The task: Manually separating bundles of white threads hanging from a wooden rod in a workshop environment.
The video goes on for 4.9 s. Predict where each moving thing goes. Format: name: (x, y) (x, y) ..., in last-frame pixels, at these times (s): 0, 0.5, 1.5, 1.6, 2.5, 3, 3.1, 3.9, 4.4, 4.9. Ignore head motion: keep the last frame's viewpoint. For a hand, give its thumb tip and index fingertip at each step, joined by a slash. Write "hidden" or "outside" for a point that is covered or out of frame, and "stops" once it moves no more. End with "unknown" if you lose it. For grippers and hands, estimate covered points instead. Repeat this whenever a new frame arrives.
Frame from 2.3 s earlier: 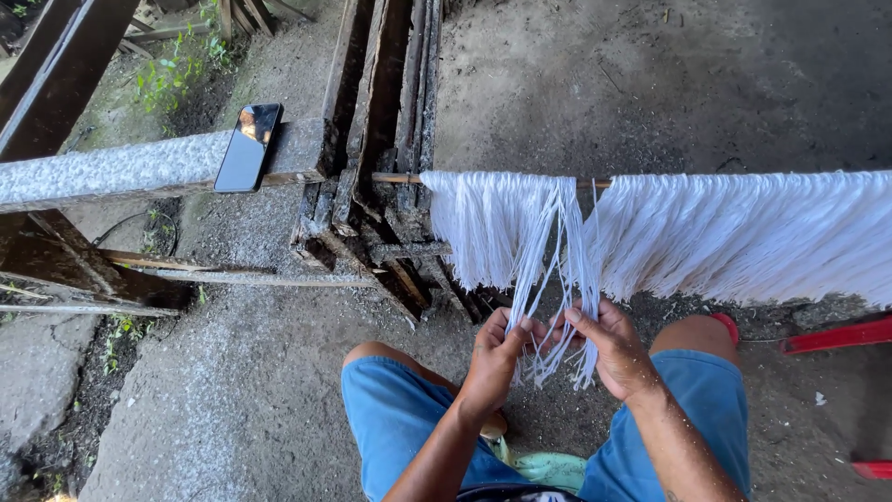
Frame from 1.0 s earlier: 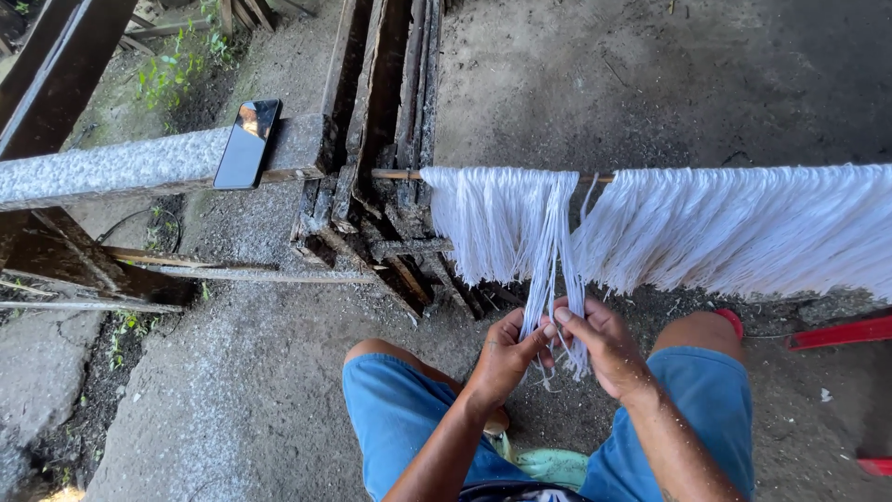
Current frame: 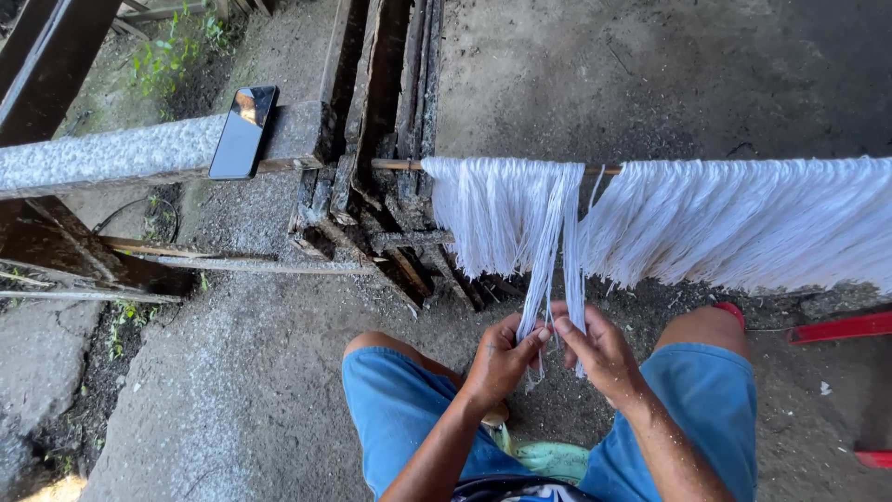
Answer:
bundle of white threads: (557, 262) (559, 266) (562, 269) (560, 268) (574, 268) (569, 269) (573, 268) (567, 270) (567, 269) (582, 266)
left hand: (548, 330)/(546, 336) (545, 349)/(552, 361) (515, 309)/(533, 310) (524, 312)/(538, 316) (513, 314)/(511, 318) (523, 318)/(521, 321) (516, 317)/(516, 319) (535, 342)/(531, 341) (537, 354)/(533, 352) (524, 348)/(525, 356)
right hand: (561, 321)/(554, 314) (578, 306)/(576, 319) (563, 299)/(547, 289) (544, 304)/(536, 296) (559, 304)/(560, 302) (540, 309)/(542, 306) (553, 306)/(552, 306) (545, 317)/(540, 325) (543, 339)/(537, 324) (570, 334)/(561, 320)

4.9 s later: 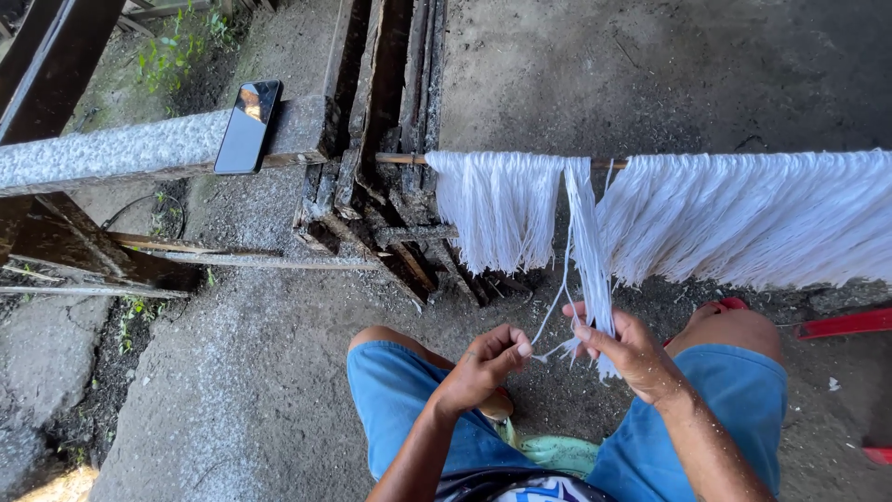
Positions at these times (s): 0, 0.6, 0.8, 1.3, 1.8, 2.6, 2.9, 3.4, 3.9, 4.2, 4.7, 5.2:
bundle of white threads: (590, 261) (564, 250) (514, 234) hidden hidden hidden hidden hidden hidden hidden hidden hidden
bundle of white threads: hidden hidden hidden hidden (585, 203) (596, 204) (568, 247) (565, 255) (582, 266) (581, 263) (583, 259) (583, 256)
left hand: (531, 343)/(532, 352) (517, 340)/(512, 344) (494, 293)/(497, 297) (592, 184)/(570, 149) (578, 176)/(575, 185) (607, 191)/(617, 204) (578, 260)/(580, 281) (577, 297)/(587, 299) (587, 273)/(593, 275) (585, 261)/(583, 267) (563, 257)/(565, 259) (598, 261)/(595, 265)
right hand: (577, 330)/(568, 316) (548, 318)/(537, 313) (456, 311)/(463, 324) (551, 385)/(551, 333) (586, 378)/(580, 356) (580, 378)/(576, 360) (579, 375)/(576, 359) (609, 309)/(602, 311) (587, 292)/(592, 295) (597, 287)/(602, 283) (604, 264)/(608, 268) (591, 269)/(589, 271)

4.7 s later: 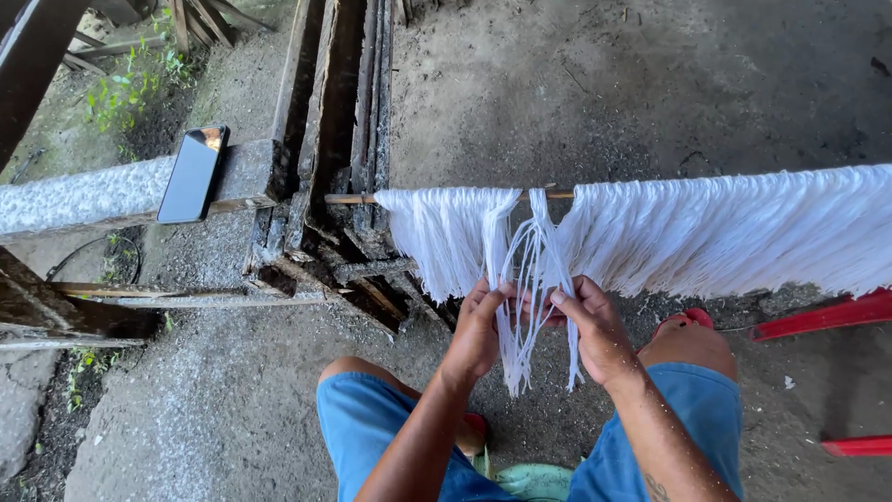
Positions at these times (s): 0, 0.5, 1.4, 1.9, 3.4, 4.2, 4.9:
left hand: (510, 285)/(514, 287) (543, 287)/(542, 291) (534, 280)/(536, 286) (517, 298)/(523, 301) (534, 325)/(526, 325) (531, 298)/(532, 305) (512, 320)/(512, 329)
right hand: (548, 291)/(553, 293) (538, 295)/(537, 297) (554, 294)/(557, 295) (585, 292)/(579, 295) (523, 307)/(519, 306) (513, 316)/(523, 316) (540, 302)/(540, 302)

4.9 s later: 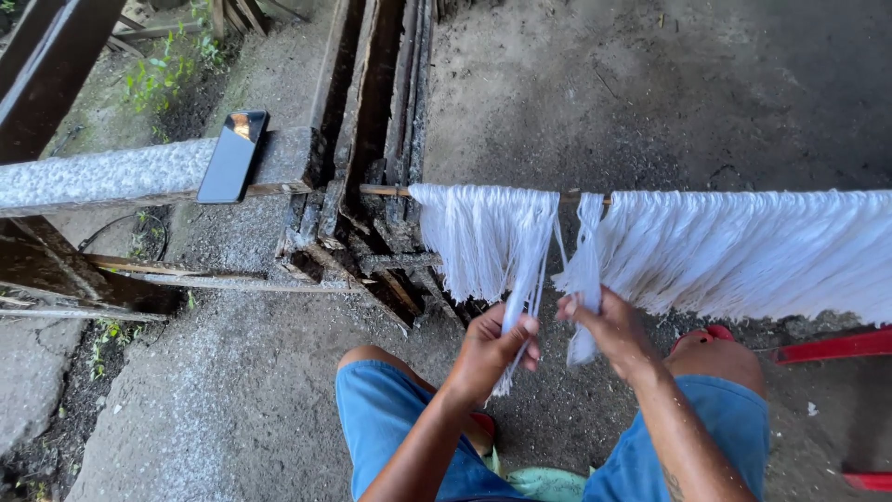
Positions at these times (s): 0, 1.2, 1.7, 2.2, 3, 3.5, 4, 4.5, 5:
bundle of white threads: (564, 276) (567, 282) (555, 270) (557, 280) (554, 292) (561, 295) (592, 273) (477, 249) (507, 275)
left hand: (536, 320)/(535, 329) (542, 300)/(542, 307) (534, 305)/(535, 318) (553, 320)/(547, 326) (530, 322)/(531, 330) (520, 330)/(515, 336) (532, 338)/(531, 362) (439, 356)/(444, 351) (592, 236)/(585, 218)
right hand: (564, 304)/(563, 304) (561, 312)/(561, 325) (572, 291)/(574, 284) (549, 286)/(551, 303) (534, 305)/(540, 312) (543, 321)/(531, 319) (587, 290)/(586, 286) (456, 282)/(451, 283) (507, 374)/(508, 361)

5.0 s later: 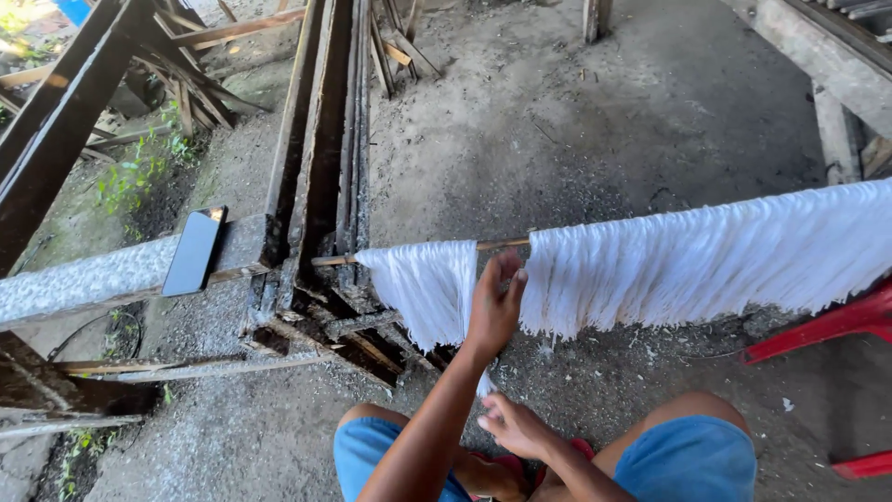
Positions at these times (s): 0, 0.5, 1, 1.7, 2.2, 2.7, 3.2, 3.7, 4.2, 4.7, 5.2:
bundle of white threads: hidden (509, 279) (495, 292) (499, 294) (506, 315) (497, 326) (492, 326) (495, 328) (490, 328) (496, 323) (499, 325)
left hand: (523, 274)/(518, 259) (514, 261)/(509, 268) (506, 259)/(502, 272) (487, 276)/(491, 279) (505, 300)/(516, 306) (512, 362)/(514, 355) (498, 363)/(502, 376) (505, 374)/(507, 390) (482, 350)/(485, 365) (498, 358)/(495, 363) (508, 365)/(501, 378)
right hand: (481, 417)/(482, 404) (527, 417)/(525, 424) (522, 290)/(513, 261) (500, 263)/(505, 257) (541, 326)/(534, 332) (513, 338)/(512, 340) (525, 345)/(529, 346) (531, 350)/(536, 352) (495, 342)/(499, 347) (499, 346)/(500, 342) (507, 325)/(511, 348)

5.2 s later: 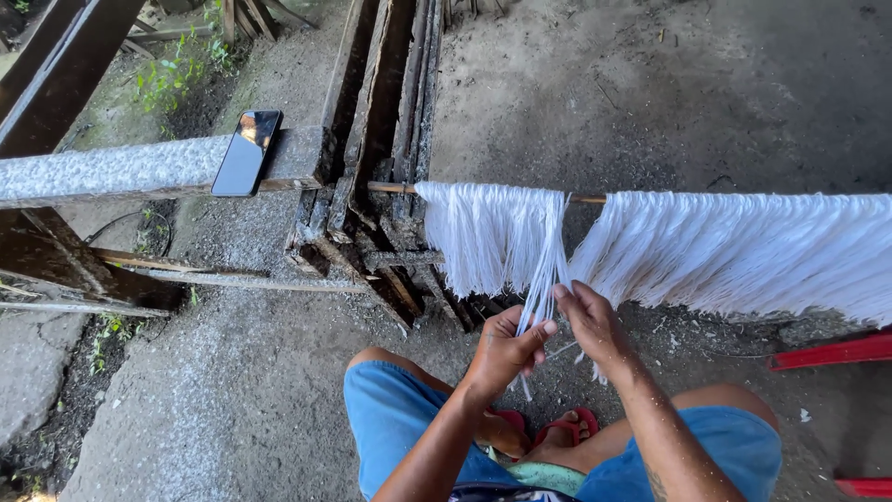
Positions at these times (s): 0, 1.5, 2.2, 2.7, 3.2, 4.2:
bundle of white threads: (549, 282) (551, 288) (549, 281) (570, 274) (463, 246) hidden
left hand: (555, 323)/(545, 335) (550, 333)/(542, 336) (547, 330)/(534, 337) (515, 326)/(526, 332) (535, 392)/(537, 405) (558, 205)/(550, 225)
right hand: (555, 284)/(554, 307) (543, 317)/(541, 322) (532, 301)/(534, 302) (575, 297)/(565, 292) (454, 250)/(451, 268) (550, 398)/(545, 400)

